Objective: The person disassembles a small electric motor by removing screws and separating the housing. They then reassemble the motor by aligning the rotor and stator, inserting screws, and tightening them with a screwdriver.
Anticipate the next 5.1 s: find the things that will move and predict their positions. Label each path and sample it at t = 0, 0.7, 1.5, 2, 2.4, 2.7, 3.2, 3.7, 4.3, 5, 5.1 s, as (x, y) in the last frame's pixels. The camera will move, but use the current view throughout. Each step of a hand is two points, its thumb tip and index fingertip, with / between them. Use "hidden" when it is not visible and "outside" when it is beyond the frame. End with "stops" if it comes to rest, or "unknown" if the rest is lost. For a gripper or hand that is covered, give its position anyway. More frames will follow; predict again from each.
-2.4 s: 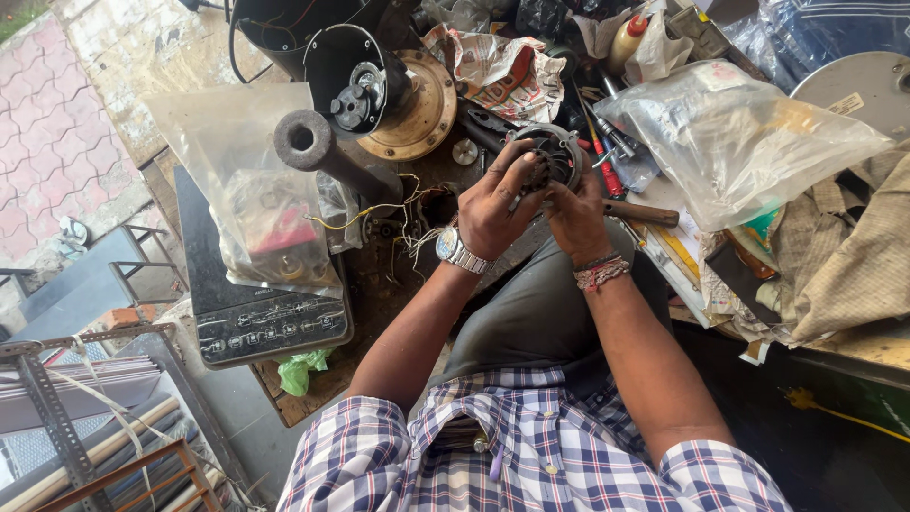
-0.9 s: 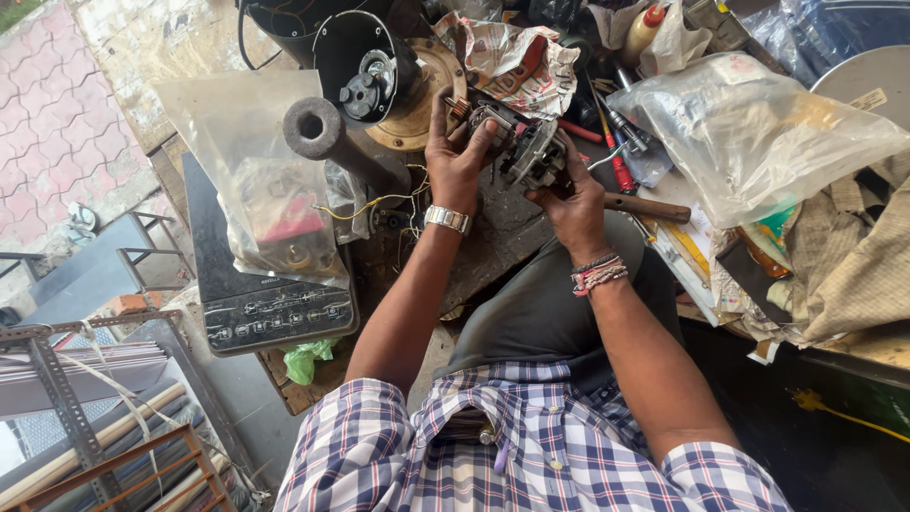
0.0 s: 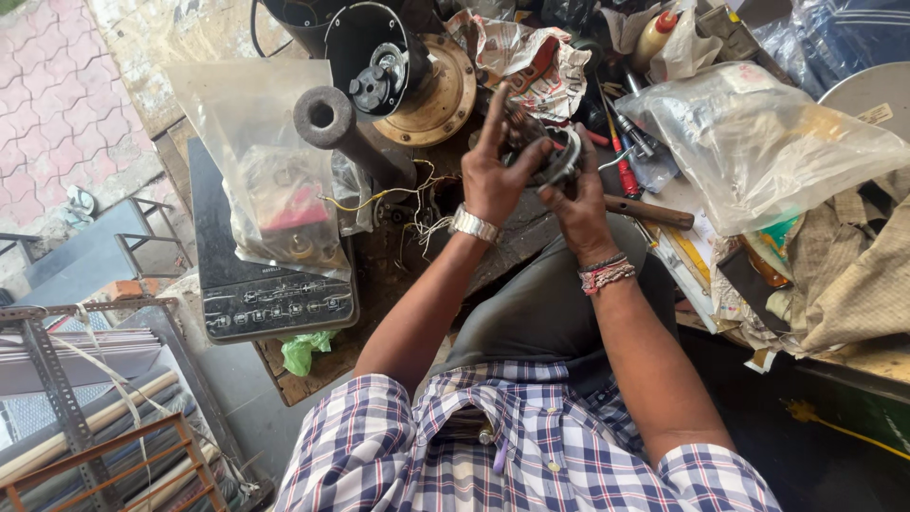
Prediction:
motor rotor with round end housing: (540, 149) (555, 157) stops
metal motor end bracket: (394, 215) (394, 215) (394, 215) (389, 219) (402, 225) (409, 223) (420, 202) (458, 179) (461, 179) (443, 193) (443, 193)
left hand: (545, 144)/(496, 81) (512, 198)/(467, 141) (451, 261)/(443, 255) (399, 229)/(365, 218) (399, 231)/(372, 229) (403, 234)/(384, 228) (424, 228)/(401, 195) (450, 196)/(452, 163) (452, 197)/(458, 169) (506, 272)/(486, 244) (503, 259)/(445, 230)
right hand: (539, 195)/(575, 124) (567, 186)/(584, 128) (576, 179)/(582, 136) (572, 178)/(583, 133) (571, 179)/(579, 131) (572, 178)/(576, 134) (568, 178)/(576, 132) (568, 173)/(578, 132) stops

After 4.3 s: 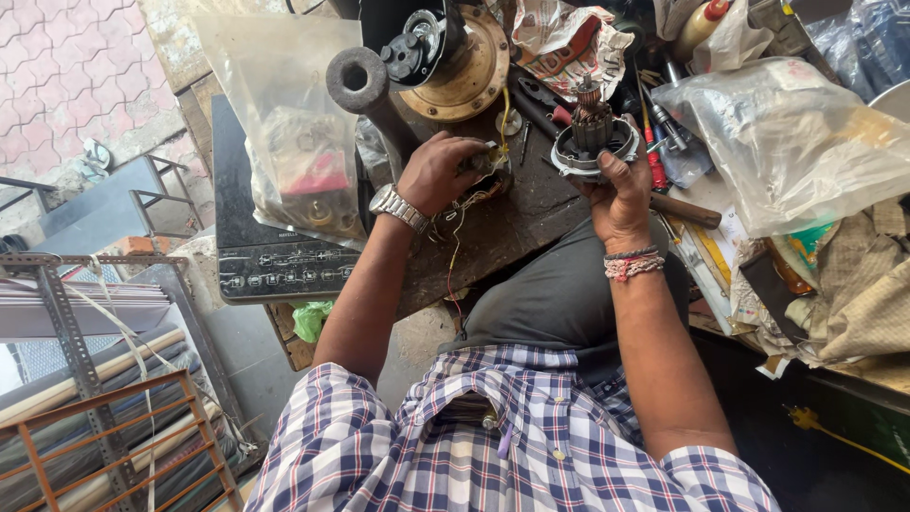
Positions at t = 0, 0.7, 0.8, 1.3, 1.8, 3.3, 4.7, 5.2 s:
motor stator with wires: (488, 176) (488, 176) (488, 176) (471, 177) (493, 156) stops
metal motor end bracket: (486, 159) (467, 172) (467, 172) (465, 165) (496, 139) stops
left hand: (475, 178)/(484, 148) (526, 257)/(507, 228) (523, 244)/(466, 211) (500, 192)/(426, 196) (518, 182)/(470, 121) (515, 185)/(465, 123) (519, 179)/(476, 128) (524, 180)/(470, 132)

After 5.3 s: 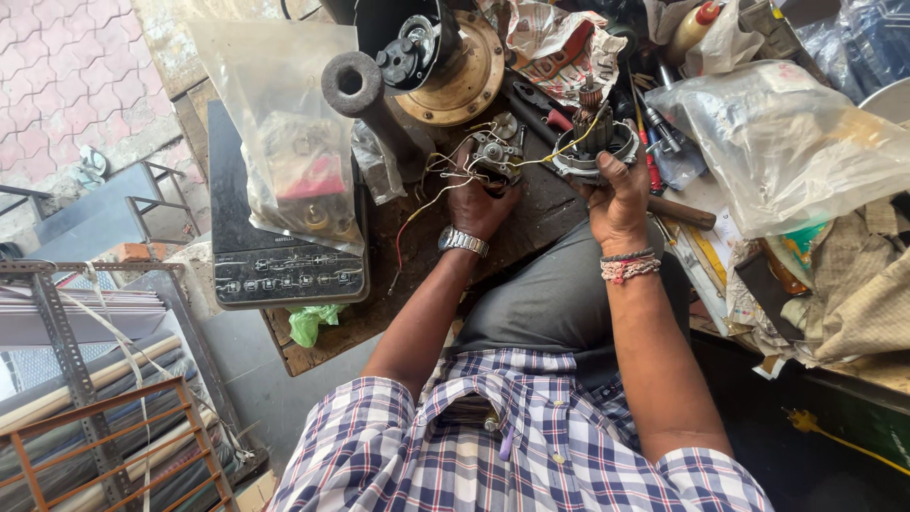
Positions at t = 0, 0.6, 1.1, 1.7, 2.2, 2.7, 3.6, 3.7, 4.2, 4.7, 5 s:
motor rotor with round end housing: (593, 139) (593, 137) (593, 139) (595, 140) (595, 139) (594, 141) (596, 141) (580, 146) (550, 173) (548, 174) (586, 184)
motor stator with wires: (493, 164) (491, 162) (488, 155) (491, 159) (493, 169) (497, 177) (487, 138) (475, 134) (463, 151) (482, 158) (505, 160)
metal motor end bracket: (492, 149) (489, 148) (481, 142) (488, 145) (492, 158) (496, 164) (446, 134) (432, 131) (417, 142) (438, 146) (466, 152)
left hand: (521, 184)/(470, 137) (517, 182)/(465, 133) (519, 169)/(452, 131) (522, 179)/(447, 134) (524, 189)/(468, 145) (521, 192)/(472, 142) (489, 162)/(431, 124) (465, 149)/(439, 119) (429, 154)/(463, 135) (440, 152)/(476, 132) (481, 173)/(481, 145)
right hand: (605, 155)/(611, 127) (603, 156)/(610, 125) (605, 154)/(611, 125) (604, 156)/(612, 128) (605, 155)/(611, 126) (607, 154)/(613, 126) (593, 160)/(620, 120) (564, 171)/(618, 115) (523, 207)/(559, 135) (524, 203)/(564, 140) (492, 219)/(545, 148)

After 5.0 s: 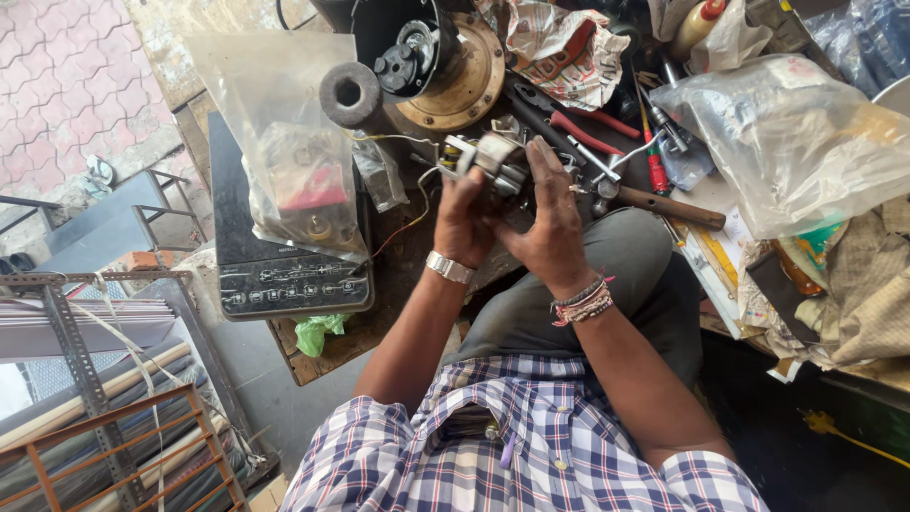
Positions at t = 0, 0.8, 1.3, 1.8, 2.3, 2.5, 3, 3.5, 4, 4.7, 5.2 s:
motor rotor with round end housing: (576, 182) (576, 182) (576, 182) (576, 182) (576, 182) (576, 182) (576, 182) (532, 180) (567, 162) (577, 163) (574, 161)
motor stator with wires: (498, 162) (506, 183) (475, 171) (476, 172) (476, 171) (476, 169) (451, 154) (446, 159) (452, 149) (511, 133) (522, 138)
metal motor end bracket: (458, 155) (471, 154) (441, 149) (442, 146) (439, 146) (438, 145) (409, 143) (405, 147) (410, 142) (472, 124) (486, 129)
left hand: (473, 176)/(474, 147) (464, 162)/(493, 154) (423, 152)/(472, 141) (425, 151)/(474, 140) (425, 151)/(474, 141) (425, 151)/(473, 141) (409, 165)/(449, 132) (405, 167)/(442, 138) (420, 163)/(441, 135) (504, 147)/(481, 123) (518, 155)/(481, 123)
right hand: (487, 221)/(537, 149) (485, 221)/(534, 156) (471, 209)/(489, 133) (471, 209)/(488, 135) (469, 210)/(490, 134) (471, 212)/(493, 133) (528, 212)/(586, 113) (522, 219)/(553, 146) (585, 191)/(593, 140) (562, 201)/(598, 136) (554, 200)/(600, 134)

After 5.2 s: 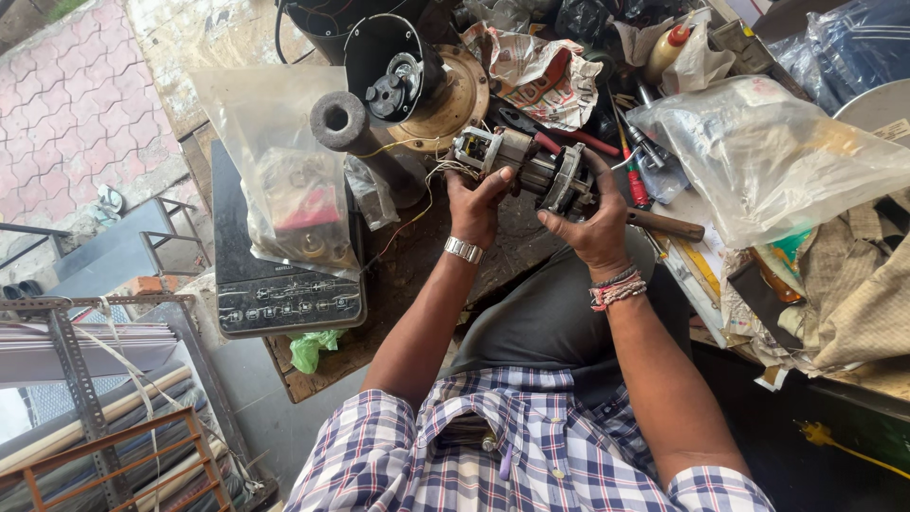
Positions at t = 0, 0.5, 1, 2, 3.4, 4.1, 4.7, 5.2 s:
motor rotor with round end housing: (557, 176) (556, 178) (555, 179) (543, 190) (551, 190) (550, 188) (554, 186) (544, 189)
motor stator with wires: (509, 156) (512, 158) (526, 165) (519, 175) (524, 175) (528, 178) (530, 177) (519, 180)
metal motor end bracket: (475, 148) (476, 150) (487, 154) (483, 164) (487, 161) (493, 164) (497, 162) (489, 165)
left hand: (505, 173)/(470, 143) (506, 178)/(467, 140) (516, 187)/(474, 141) (509, 199)/(473, 153) (520, 199)/(481, 147) (523, 202)/(485, 146) (527, 204)/(485, 148) (529, 204)/(485, 156)
right hand: (541, 215)/(582, 151) (533, 214)/(582, 150) (526, 220)/(585, 146) (510, 238)/(562, 149) (516, 229)/(573, 145) (519, 233)/(574, 145) (526, 228)/(572, 144) (520, 239)/(571, 143)

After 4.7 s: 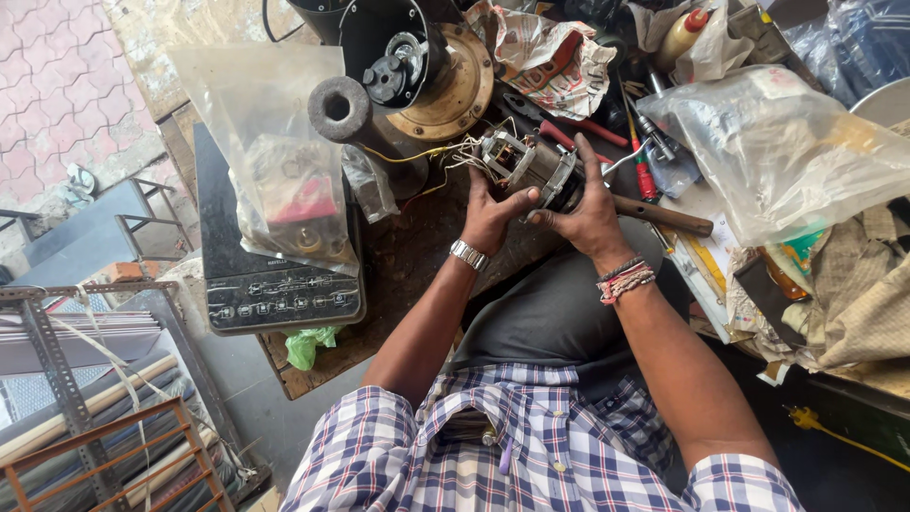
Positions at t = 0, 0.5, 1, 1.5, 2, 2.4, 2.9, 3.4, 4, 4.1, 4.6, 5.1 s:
motor rotor with round end housing: (560, 179) (550, 181) (524, 178) (527, 178) (529, 181) (535, 179) (529, 184) (509, 194) stops
motor stator with wires: (536, 169) (525, 172) (497, 167) (500, 168) (503, 172) (510, 170) (503, 174) (483, 180) stops
metal motor end bracket: (502, 154) (493, 157) (466, 158) (470, 162) (472, 164) (479, 161) (472, 165) (453, 171) (456, 164) stops
left hand: (533, 197)/(488, 139) (534, 197)/(488, 147) (502, 185)/(461, 150) (505, 191)/(460, 154) (511, 189)/(466, 151) (509, 190)/(463, 154) (508, 192)/(464, 153) (489, 198)/(450, 162) (488, 192)/(451, 156) stops
right hand: (532, 223)/(579, 135) (525, 233)/(579, 134) (526, 220)/(568, 143) (529, 198)/(558, 149) (538, 179)/(552, 148) (531, 197)/(558, 150) (547, 170)/(558, 155) (580, 160)/(588, 146) (571, 178)/(573, 179) (571, 179)/(575, 180) (549, 197)/(556, 193) (529, 214)/(534, 207)

